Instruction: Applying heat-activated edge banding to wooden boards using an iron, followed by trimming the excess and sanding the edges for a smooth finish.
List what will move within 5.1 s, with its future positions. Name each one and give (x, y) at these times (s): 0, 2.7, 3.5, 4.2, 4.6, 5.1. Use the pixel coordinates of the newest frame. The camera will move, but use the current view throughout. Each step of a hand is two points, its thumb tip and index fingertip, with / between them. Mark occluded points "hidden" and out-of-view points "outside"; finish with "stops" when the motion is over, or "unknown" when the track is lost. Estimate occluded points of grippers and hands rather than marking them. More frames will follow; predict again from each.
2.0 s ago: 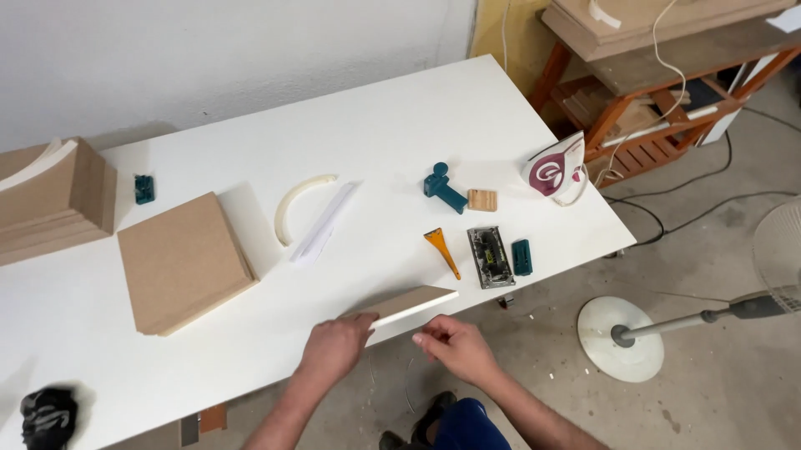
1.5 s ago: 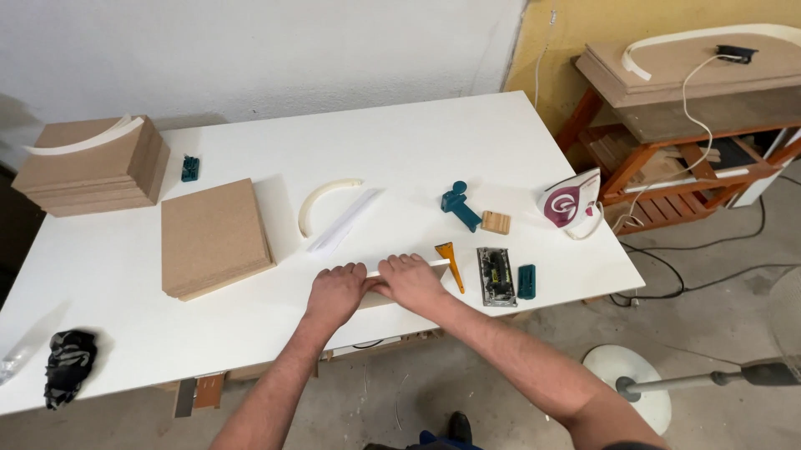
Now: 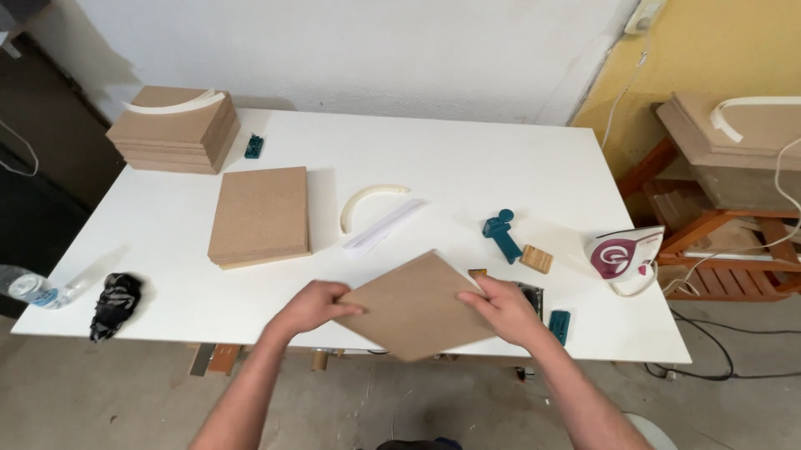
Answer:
square brown board with white edge: (417, 305) (406, 138) stops
right hand: (458, 294)/(474, 302) (425, 168)/(422, 159) (425, 172)/(431, 160) (417, 315)/(421, 323) (416, 319)/(420, 328) (407, 317)/(412, 325)

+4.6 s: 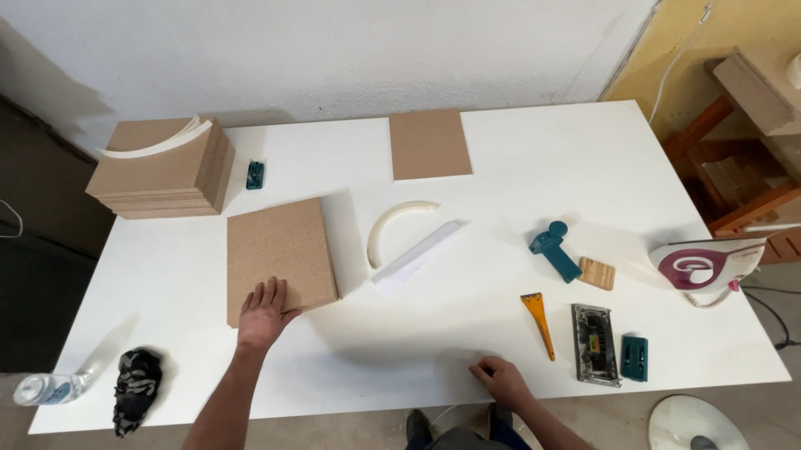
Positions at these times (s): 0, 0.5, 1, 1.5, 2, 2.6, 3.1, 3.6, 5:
square brown board: (279, 260) (273, 258) (275, 260) (281, 273) (388, 252) (526, 259) (542, 254) (529, 256) (517, 254)
orange scraper: (538, 321) (538, 321) (538, 321) (538, 321) (538, 321) (538, 321) (536, 309) (575, 319) (575, 319)
black sanding block: (596, 344) (596, 344) (596, 344) (596, 344) (596, 344) (596, 344) (602, 326) (619, 340) (619, 340)
left hand: (299, 310)/(281, 279) (284, 315)/(233, 289) (276, 316)/(227, 299) (262, 343)/(259, 328) (340, 259)/(331, 251) (482, 261)/(476, 252) (493, 257)/(487, 250) (473, 257)/(466, 241) (370, 249)/(366, 252)
right hand: (472, 366)/(478, 375) (463, 365)/(469, 372) (314, 315)/(330, 281) (328, 303)/(345, 280) (442, 230)/(447, 221) (568, 250)/(570, 244) (553, 348)/(546, 324) (572, 254)/(587, 220) (572, 243)/(567, 232)

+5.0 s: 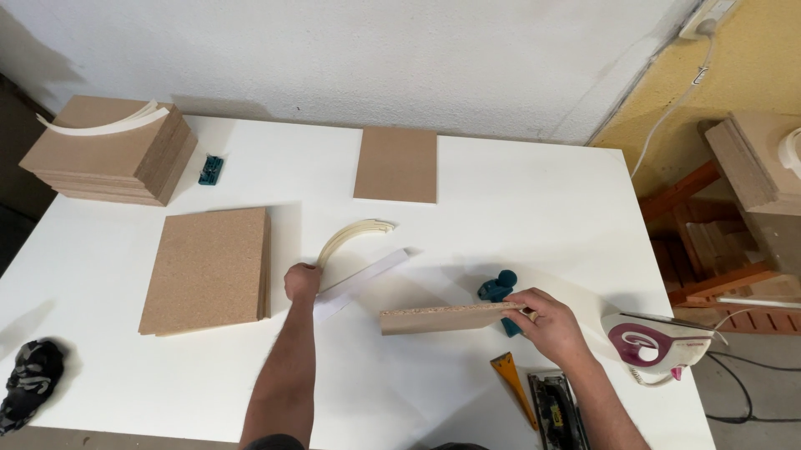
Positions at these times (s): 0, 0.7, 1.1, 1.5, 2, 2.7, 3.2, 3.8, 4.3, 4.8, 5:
square brown board: (444, 319) (442, 321) (441, 323) (440, 322) (442, 326) (453, 332) (458, 333) (458, 332) stops
white edge banding strip: (342, 235) (336, 238) (334, 239) (342, 237) (323, 231) (459, 304) (460, 311) (462, 314) (456, 312) stops
left hand: (319, 271)/(315, 272) (317, 267)/(315, 270) (310, 278)/(314, 278) (328, 275)/(318, 275) (314, 262)/(311, 268) (403, 332)/(399, 321) (393, 333)/(398, 326) (393, 332)/(401, 325) (383, 330)/(390, 322) stops
right hand: (507, 315)/(505, 302) (505, 317)/(504, 305) (505, 319)/(503, 307) (504, 318)/(503, 308) (507, 323)/(505, 312) (509, 324)/(506, 310) (522, 308)/(520, 297) stops

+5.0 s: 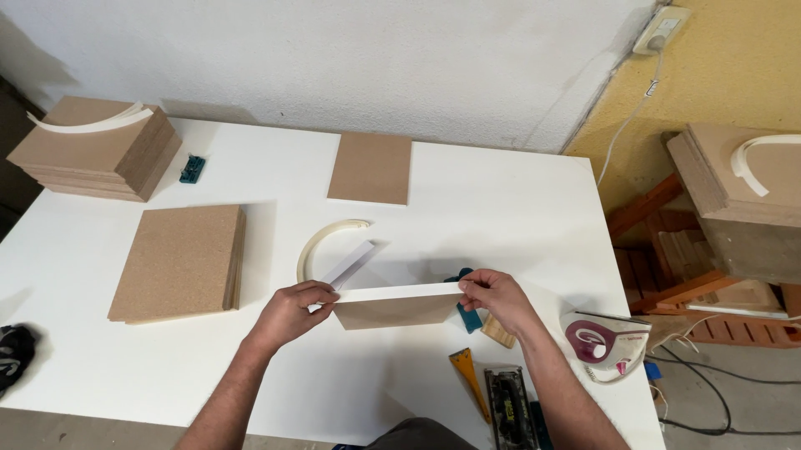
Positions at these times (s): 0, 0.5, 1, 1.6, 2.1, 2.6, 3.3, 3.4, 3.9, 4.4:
square brown board: (396, 310) (390, 308) (392, 309) (401, 313) (413, 316) (415, 311) (402, 312) (398, 313) (396, 313) (413, 312)
folded white paper strip: (350, 262) (336, 273) (347, 248) (385, 284) (396, 293) (399, 289) (395, 290) (394, 290) (394, 290) (409, 287)
left hand: (329, 306)/(335, 303) (320, 274)/(314, 271) (325, 263)/(325, 252) (367, 282)/(381, 267) (390, 313)/(401, 287) (384, 298)/(398, 291) (370, 301)/(383, 294) (348, 304)/(361, 295) (335, 304)/(345, 300) (392, 298)/(402, 291)

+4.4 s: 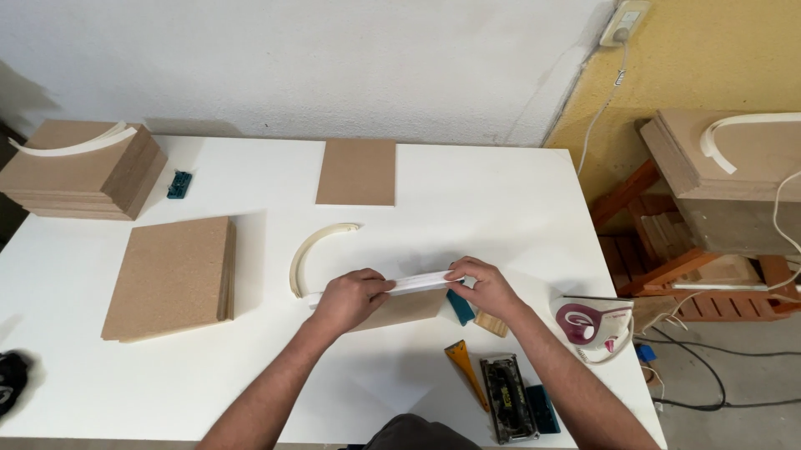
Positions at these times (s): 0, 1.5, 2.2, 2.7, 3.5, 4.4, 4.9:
square brown board: (403, 309) (418, 309) (414, 308) (420, 305) (392, 317) (378, 319) (358, 333)
folded white paper strip: (398, 285) (406, 285) (400, 292) (409, 291) (385, 300) (364, 303) (337, 315)
purple and white clothes iron: (591, 323) (504, 270) (468, 273) (492, 272) (469, 278) (409, 291) (366, 311)
left hand: (382, 297)/(391, 288) (400, 294)/(409, 285) (402, 298)/(407, 291) (404, 301)/(406, 298) (356, 320)/(351, 312) (359, 317)/(355, 307) (360, 317)/(356, 303)
right hand: (450, 286)/(448, 280) (501, 258)/(522, 253) (454, 266)/(477, 252) (480, 266)/(501, 252) (457, 270)/(480, 258) (396, 290)/(420, 271) (348, 305)/(376, 284)

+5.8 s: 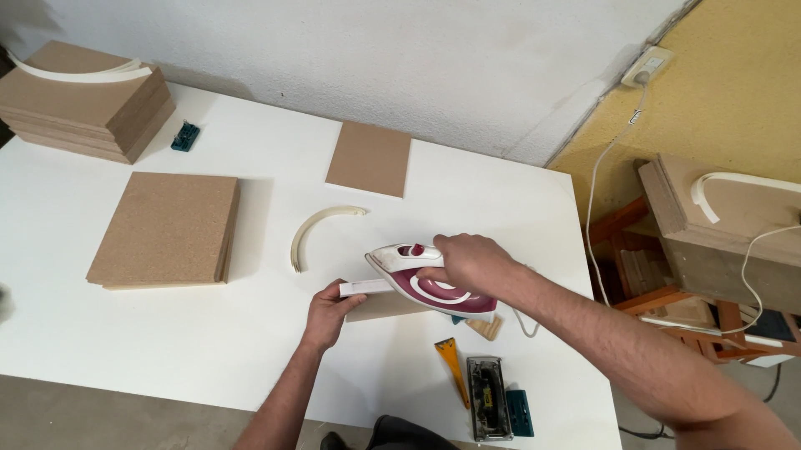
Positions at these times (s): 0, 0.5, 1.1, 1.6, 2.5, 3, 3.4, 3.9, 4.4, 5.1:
square brown board: (386, 306) (402, 302) (402, 303) (387, 307) (361, 316) (361, 317) (366, 315) (399, 304) (404, 300) (408, 297)
folded white paper strip: (370, 286) (398, 283) (399, 281) (372, 287) hidden hidden (338, 291) (393, 282) (407, 277) (404, 276)
purple and white clothes iron: (431, 279) (493, 273) (500, 272) (437, 283) (378, 292) (377, 291) (386, 287) (479, 274) (565, 260) (542, 257)
left hand: (367, 299)/(364, 289) (366, 297)/(363, 291) (363, 297)/(361, 290) (369, 298)/(364, 290) (366, 299)/(363, 285) (367, 302)/(363, 284) (364, 295)/(362, 280) (364, 297)/(362, 283) (358, 294)/(355, 279) (358, 292)/(353, 277)
right hand: (423, 275)/(443, 259) (485, 266)/(506, 253) (490, 267)/(511, 257) (423, 276)/(447, 263) (359, 286)/(384, 267) (357, 284)/(383, 264) (370, 285)/(392, 261) (469, 272)/(488, 250) (559, 253)/(579, 246) (537, 269)/(550, 276)

